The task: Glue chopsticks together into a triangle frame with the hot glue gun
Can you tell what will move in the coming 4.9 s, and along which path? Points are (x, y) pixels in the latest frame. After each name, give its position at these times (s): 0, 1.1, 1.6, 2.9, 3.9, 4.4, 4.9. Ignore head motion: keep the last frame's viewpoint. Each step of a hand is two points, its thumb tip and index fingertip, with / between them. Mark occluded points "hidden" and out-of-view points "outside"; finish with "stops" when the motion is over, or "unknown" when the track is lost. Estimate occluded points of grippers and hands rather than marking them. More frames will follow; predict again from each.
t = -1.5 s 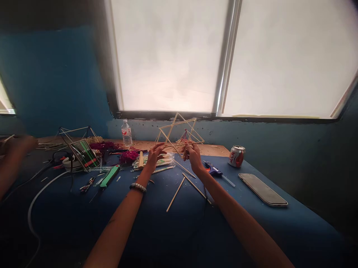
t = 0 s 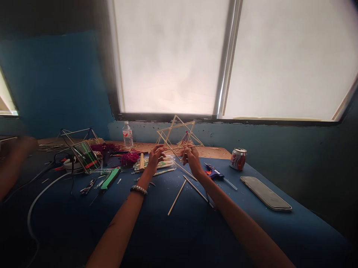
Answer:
star-shaped chopstick frame: (176, 137) (174, 137) (173, 137) (169, 146) (166, 152) stops
left hand: (165, 148)/(164, 146) (165, 148)/(163, 148) (165, 147)/(162, 149) (150, 142)/(149, 144) stops
right hand: (184, 146)/(184, 151) (184, 146)/(184, 149) (184, 146)/(184, 149) (178, 157)/(178, 157) (175, 161)/(176, 162) stops

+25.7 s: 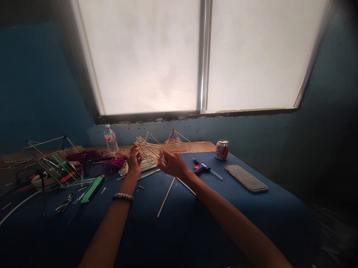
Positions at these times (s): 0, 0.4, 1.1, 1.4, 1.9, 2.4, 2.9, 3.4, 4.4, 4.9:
left hand: (140, 149)/(137, 147) (140, 148)/(137, 146) (140, 147)/(137, 146) (140, 148)/(137, 146) (139, 147)/(137, 148) (137, 145)/(135, 149) (137, 146)/(136, 146) (136, 148)/(136, 149) (132, 151)/(137, 155) (133, 150)/(136, 156)

